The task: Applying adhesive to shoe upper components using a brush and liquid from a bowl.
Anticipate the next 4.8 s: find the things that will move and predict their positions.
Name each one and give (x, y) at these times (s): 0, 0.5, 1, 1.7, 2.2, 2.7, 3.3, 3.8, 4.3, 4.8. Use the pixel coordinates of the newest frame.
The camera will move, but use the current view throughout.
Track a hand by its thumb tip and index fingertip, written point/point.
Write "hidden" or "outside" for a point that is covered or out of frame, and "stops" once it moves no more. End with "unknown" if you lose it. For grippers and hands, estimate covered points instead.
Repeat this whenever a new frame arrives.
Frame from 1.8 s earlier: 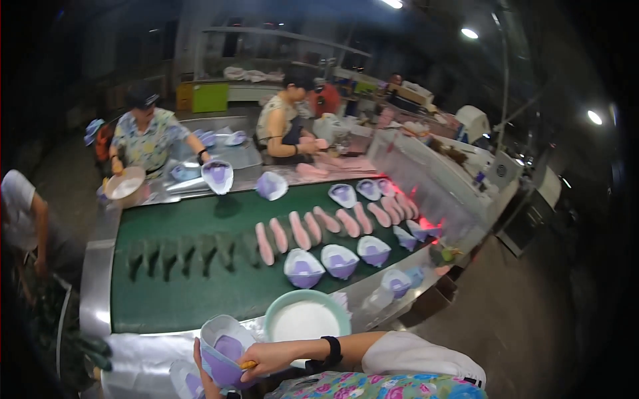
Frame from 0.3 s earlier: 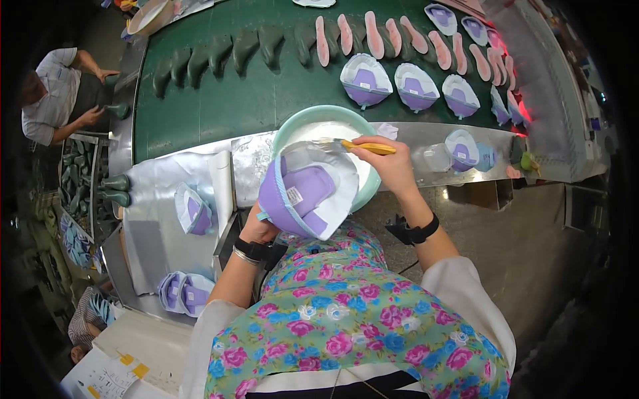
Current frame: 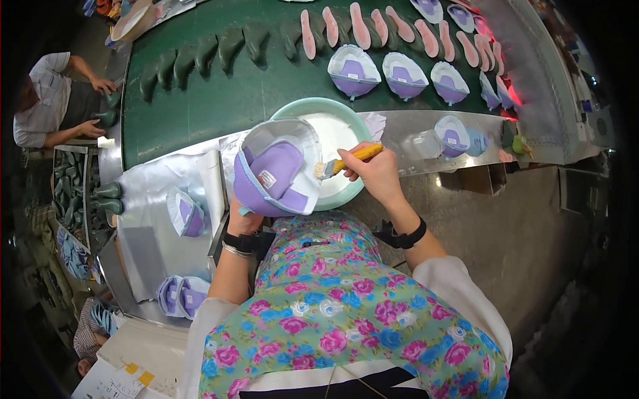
yellow-handled glue brush: (347, 161) (343, 157) (329, 136) (338, 128) (258, 82) (307, 97) (249, 100) (236, 152) (260, 157) (230, 184)
purple and blue shoe upper: (278, 169) (257, 160) (252, 172) (257, 150) (233, 69) (302, 83) (307, 78) stops
left hand: (253, 183)/(256, 171) (236, 179)/(234, 165) (218, 174)/(231, 165) (234, 154)/(244, 147) (198, 146)/(185, 135) (175, 204)/(168, 211) (189, 239)/(169, 233) (190, 231)/(186, 215) (192, 182)/(186, 177) (184, 225)/(190, 218)
right hand: (343, 155)/(347, 160) (341, 151)/(344, 154) (331, 131)/(333, 130) (334, 107)/(334, 118) (254, 104)/(253, 88) (314, 105)/(311, 99) (245, 95)/(250, 95) (218, 166)/(224, 161) (239, 165)/(238, 160) (193, 210)/(193, 207)

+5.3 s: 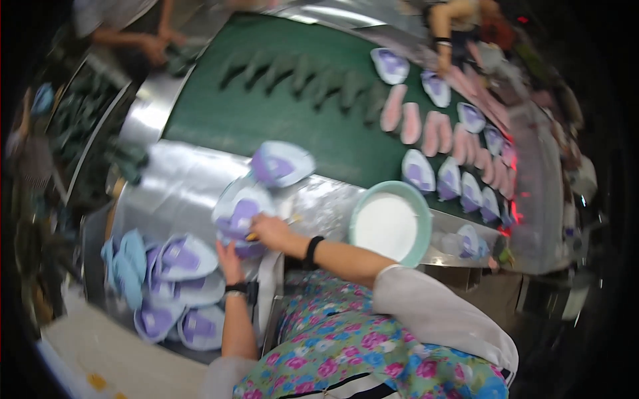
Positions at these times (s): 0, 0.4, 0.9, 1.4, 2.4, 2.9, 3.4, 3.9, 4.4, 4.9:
yellow-handled glue brush: (268, 230) (244, 232) (340, 257) (421, 235) (439, 239) (454, 240) (467, 240) (440, 214) (435, 176) (403, 158)
purple and blue shoe upper: (243, 214) (220, 225) (310, 236) (369, 292) (392, 238) (402, 218) (382, 226) (406, 255) (389, 174) (403, 149)
left hand: (230, 244)/(220, 238) (225, 254)/(209, 241) (281, 259)/(272, 232) (340, 289)/(341, 270) (368, 245)/(362, 226) (378, 229)/(374, 214) (356, 222)/(356, 212) (379, 243)/(383, 248) (375, 185)/(360, 158) (264, 157)/(242, 142)
right hand: (257, 236)/(253, 233) (247, 235)/(247, 229) (332, 275)/(321, 261) (419, 231)/(417, 233) (438, 237)/(436, 237) (455, 237)/(452, 241) (466, 237)/(463, 238) (437, 217)/(435, 216) (432, 185)/(427, 181) (400, 172)/(401, 162)

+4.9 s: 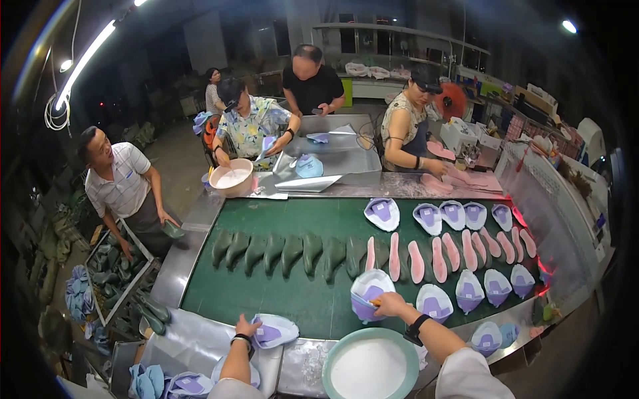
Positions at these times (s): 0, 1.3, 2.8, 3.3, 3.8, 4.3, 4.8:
yellow-handled glue brush: (375, 302) (331, 387) (394, 363) (390, 395) (384, 368) (383, 363) (329, 327)
purple and blue shoe upper: (371, 295) (402, 317) stops
purple and blue shoe upper: (274, 330) (297, 362) (346, 391) (339, 368) (319, 383) (341, 396) (312, 320)
left hand: (260, 324)/(242, 313) (287, 374)/(281, 351) (325, 397)/(328, 386) (317, 383)/(318, 369) (303, 382)/(310, 378) (326, 388)/(332, 382) (306, 339)/(293, 319)
right hand: (374, 316)/(376, 306) (319, 394)/(319, 387) (394, 368)/(394, 362) (389, 390)/(392, 395) (387, 370)/(388, 368) (381, 359)/(384, 361) (324, 344)/(324, 330)

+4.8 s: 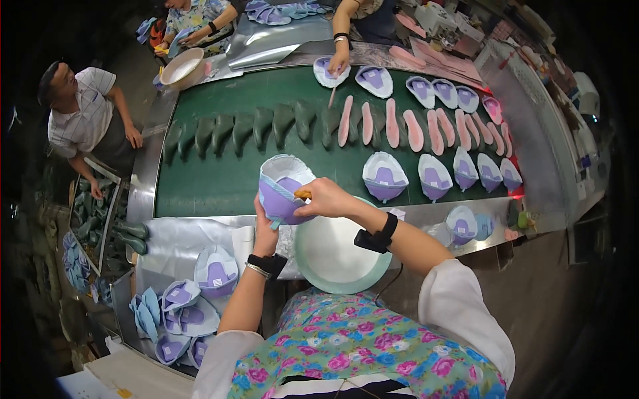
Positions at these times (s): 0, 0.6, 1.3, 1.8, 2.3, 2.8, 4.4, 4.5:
yellow-handled glue brush: (304, 194) (329, 180) (245, 256) (367, 237) (349, 245) (353, 247) (324, 214) (309, 213)
purple and blue shoe upper: (286, 190) (330, 170) (340, 181) stops
purple and blue shoe upper: (217, 271) (228, 266) (227, 233) (279, 307) (282, 280) (299, 263) (270, 228) (266, 223)
left hand: (281, 212)/(264, 191) (214, 278)/(210, 275) (221, 253)/(204, 230) (265, 306)/(268, 294) (263, 288)/(264, 279) (281, 272)/(281, 258) (248, 246)/(253, 236) (245, 242)/(249, 232)
right hand: (299, 214)/(299, 198) (326, 184)/(326, 183) (236, 270)/(239, 256) (359, 232)/(367, 239) (347, 249)/(348, 243) (351, 249)/(353, 247) (313, 220)/(317, 222) (305, 216)/(309, 218)

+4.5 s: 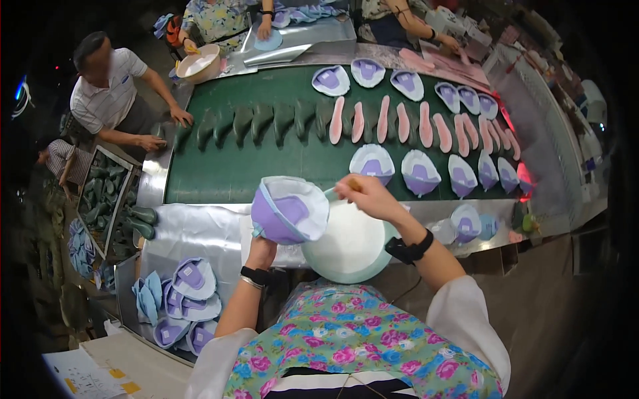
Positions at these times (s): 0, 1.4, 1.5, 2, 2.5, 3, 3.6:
yellow-handled glue brush: (345, 188) (255, 203) (249, 201) (270, 199) (366, 228) (361, 232) (366, 220)
purple and blue shoe upper: (290, 210) (341, 165) stops
purple and blue shoe upper: (195, 278) (209, 200) (214, 193) (231, 193) (301, 282) (313, 266) (323, 245)
left hand: (272, 222)/(276, 213) (212, 236)/(211, 228) (218, 232)/(218, 222) (235, 231)/(219, 202) (294, 283)/(299, 262) (299, 286)/(302, 271) (296, 255)/(301, 244)
right hand: (343, 190)/(345, 194) (225, 194)/(238, 210) (225, 177)/(229, 191) (248, 213)/(249, 202) (355, 211)/(357, 224) (358, 234)/(360, 230) (367, 220)/(369, 218)

